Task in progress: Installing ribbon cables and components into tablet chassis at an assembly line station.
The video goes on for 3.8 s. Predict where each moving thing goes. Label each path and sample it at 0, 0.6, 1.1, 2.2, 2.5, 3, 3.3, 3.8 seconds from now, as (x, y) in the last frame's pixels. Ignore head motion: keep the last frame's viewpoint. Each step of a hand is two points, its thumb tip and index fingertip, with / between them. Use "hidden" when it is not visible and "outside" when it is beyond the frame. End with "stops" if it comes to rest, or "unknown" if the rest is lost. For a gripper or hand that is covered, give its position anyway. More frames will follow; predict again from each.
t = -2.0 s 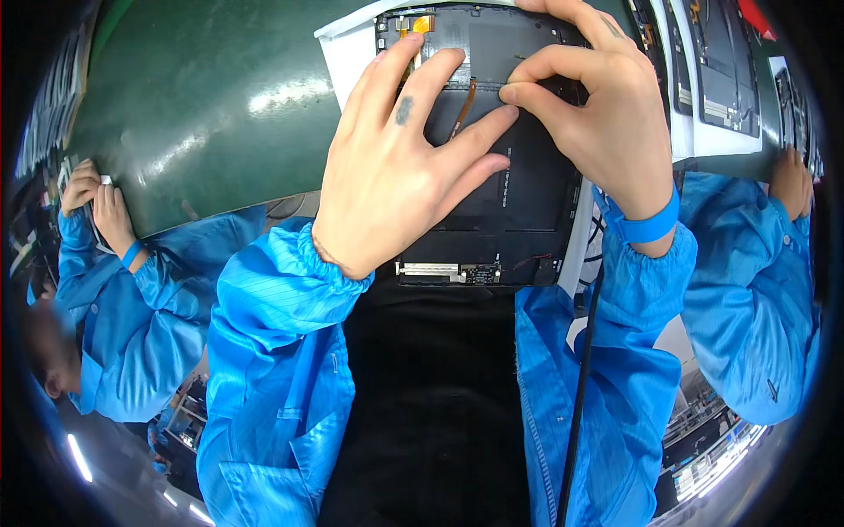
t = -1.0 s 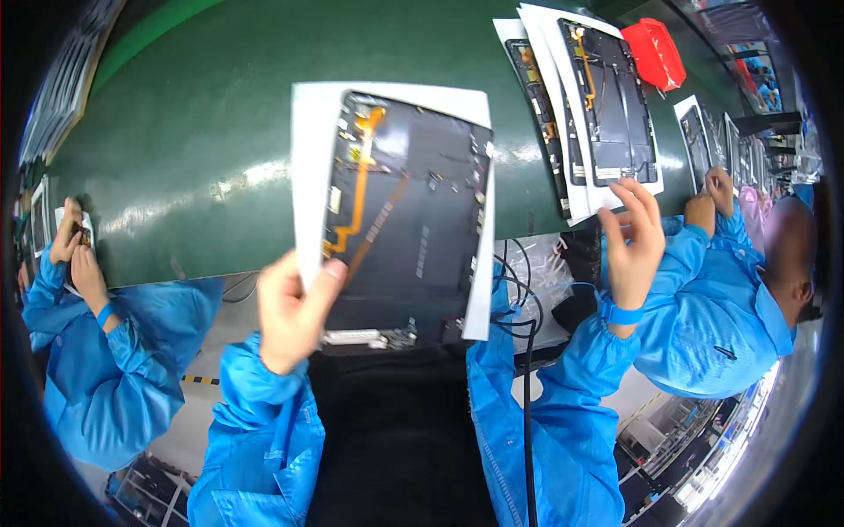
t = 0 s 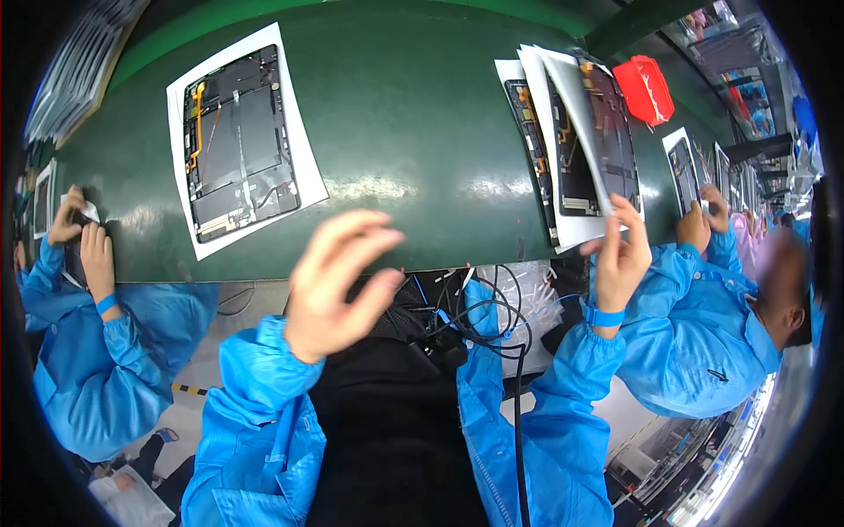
black tablet chassis on white sheet: (609, 132) (469, 228) (437, 264) (429, 269) stops
thin white backing strip: hidden hidden hidden (427, 308) (420, 308) (498, 287) hidden hidden
left hand: (388, 275)/(391, 231) (425, 277)/(401, 208) (392, 325)/(376, 279) (426, 331)/(437, 324) (413, 335)/(428, 324) (401, 346)/(414, 332) (410, 344)/(412, 343) (405, 319)/(409, 295)
right hand: (611, 217)/(609, 211) (441, 371)/(440, 345) (446, 237)/(441, 217) (441, 336)/(436, 320) (439, 329)/(430, 314) (525, 286)/(520, 281) (555, 313)/(555, 302) (443, 303)/(437, 290)

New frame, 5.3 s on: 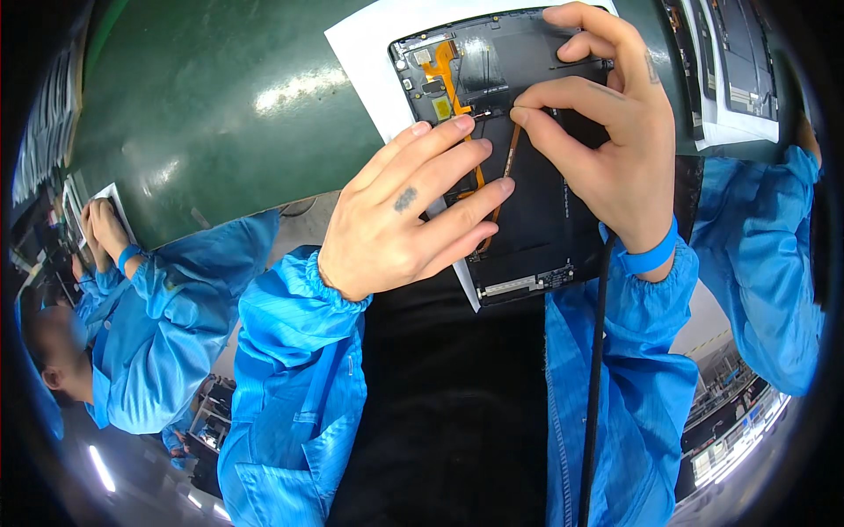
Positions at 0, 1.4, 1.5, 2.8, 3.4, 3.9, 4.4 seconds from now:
black tablet chassis on white sheet: (517, 148) (517, 148) (517, 148) (517, 148) (517, 148) (517, 148) (482, 144)
left hand: (475, 229)/(500, 189) (475, 183)/(491, 148) (472, 207)/(487, 177) (540, 295)/(561, 279) (519, 362)/(545, 342) (444, 256)/(408, 196) (419, 225)/(417, 202)
right hand: (538, 114)/(542, 93) (564, 107)/(570, 92) (569, 123)/(577, 111) (595, 264)/(592, 254) (691, 252)/(695, 233) (537, 348)/(523, 336) (556, 198)/(554, 171)

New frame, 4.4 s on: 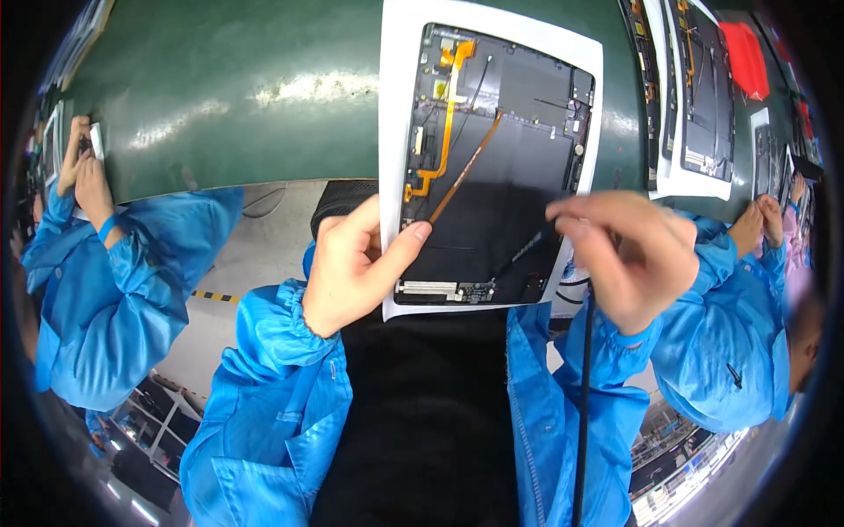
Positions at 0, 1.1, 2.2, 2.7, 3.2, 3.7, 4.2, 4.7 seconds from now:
black tablet chassis on white sheet: (492, 169) (473, 141) stops
left hand: (417, 229)/(416, 208) (421, 290)/(464, 263) (424, 280)/(469, 254) (425, 279)/(470, 253) (434, 284)/(470, 246) (448, 288)/(477, 228) (461, 277)/(485, 207) (471, 259)/(488, 191)
right hand: (557, 216)/(562, 196) (527, 107)/(531, 91) (538, 103)/(552, 91) (539, 101)/(551, 93) (543, 98)/(555, 90) (547, 97)/(560, 90) (534, 99)/(540, 95) (532, 102)/(537, 100)

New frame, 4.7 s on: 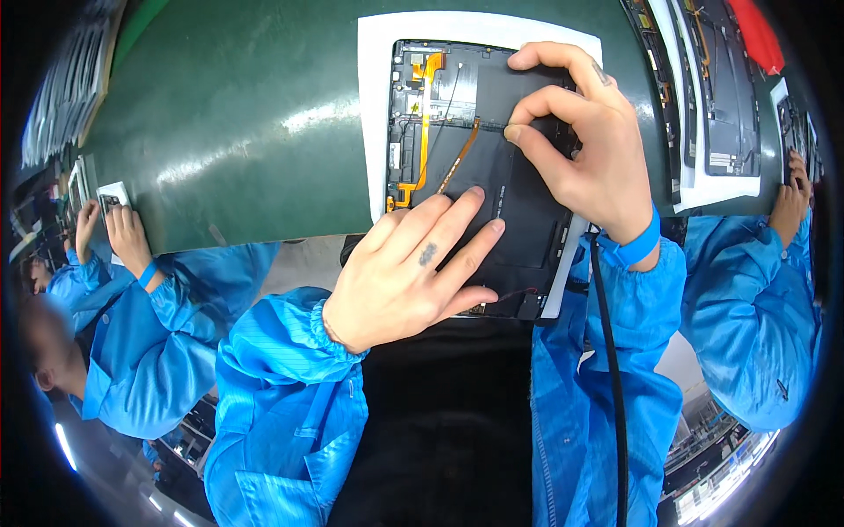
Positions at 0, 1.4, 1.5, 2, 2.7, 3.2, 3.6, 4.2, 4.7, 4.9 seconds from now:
black tablet chassis on white sheet: (481, 171) (481, 171) (481, 171) (481, 171) (386, 94) (98, 213) stops
black tablet chassis on white sheet: (721, 92) (721, 92) (721, 92) (721, 92) (721, 92) (724, 73) (764, 125) (540, 165) (515, 193) (514, 193)
left hand: (482, 298)/(492, 231) (504, 206)/(516, 142) (501, 218)/(518, 157) (355, 269)/(360, 262) (295, 170)/(303, 155) (218, 185)/(211, 170) (518, 261)/(539, 223) (477, 230)/(481, 186) (391, 246)/(354, 182) (401, 245)/(366, 180)
right hand: (526, 131)/(529, 128) (549, 112)/(542, 87) (567, 108)/(559, 88) (626, 175)/(620, 165) (680, 208)/(705, 190) (718, 181)/(719, 171) (735, 223)/(736, 216) (522, 310)/(532, 293) (585, 140)/(608, 100) (579, 139)/(601, 96)

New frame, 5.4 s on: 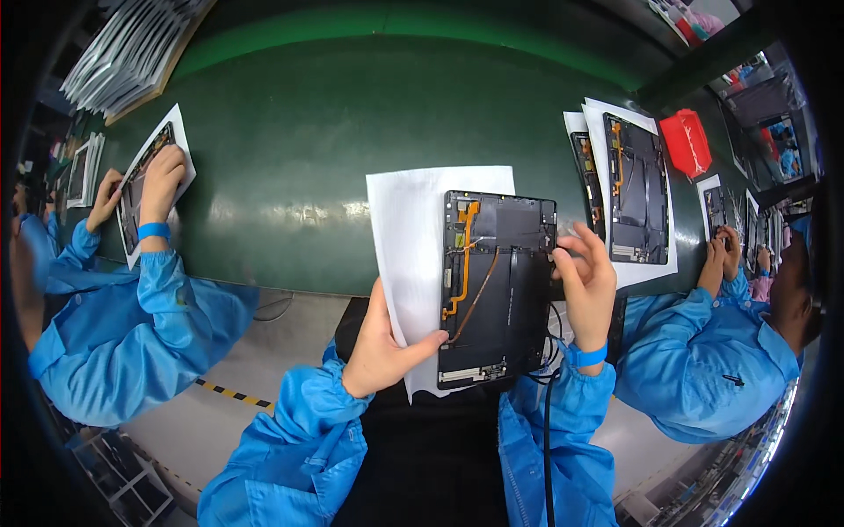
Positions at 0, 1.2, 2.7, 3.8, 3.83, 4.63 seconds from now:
black tablet chassis on white sheet: (496, 287) (469, 280) (467, 271) stops
left hand: (441, 336)/(407, 264) (438, 326)/(398, 257) (442, 328)/(458, 319) (440, 336)/(443, 336) (442, 334)/(443, 336) (423, 327)/(432, 298)
right hand: (552, 253)/(569, 226) (492, 249)/(496, 229) (458, 320)/(458, 308) (557, 339)/(553, 318) (534, 337)/(528, 312) (476, 247)/(478, 245)

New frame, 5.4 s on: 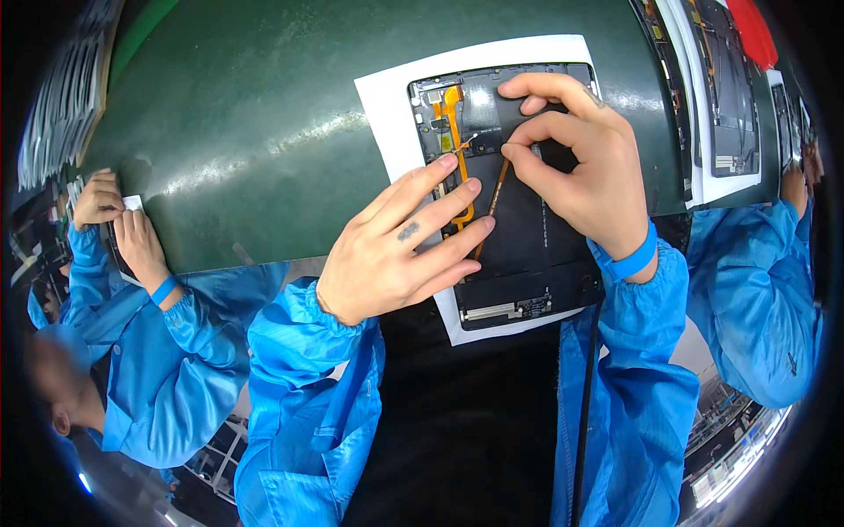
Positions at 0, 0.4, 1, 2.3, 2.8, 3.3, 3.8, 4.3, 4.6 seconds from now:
thin white backing strip: hidden hidden hidden (534, 260) (537, 254) (594, 247) hidden hidden hidden
left hand: (463, 268)/(484, 227) (475, 262)/(491, 210) (487, 241)/(503, 186) (520, 289)/(536, 272) (523, 294)/(537, 276) (507, 366)/(531, 362) (518, 406)/(549, 395) (474, 273)/(466, 213) (446, 253)/(431, 177)
right hand: (519, 148)/(527, 143) (522, 147)/(530, 142) (521, 145)/(527, 139) (539, 298)/(542, 285) (553, 275)/(554, 272) (638, 211)/(640, 210) (677, 269)/(684, 261) (597, 320)/(587, 310) (577, 181)/(578, 163)

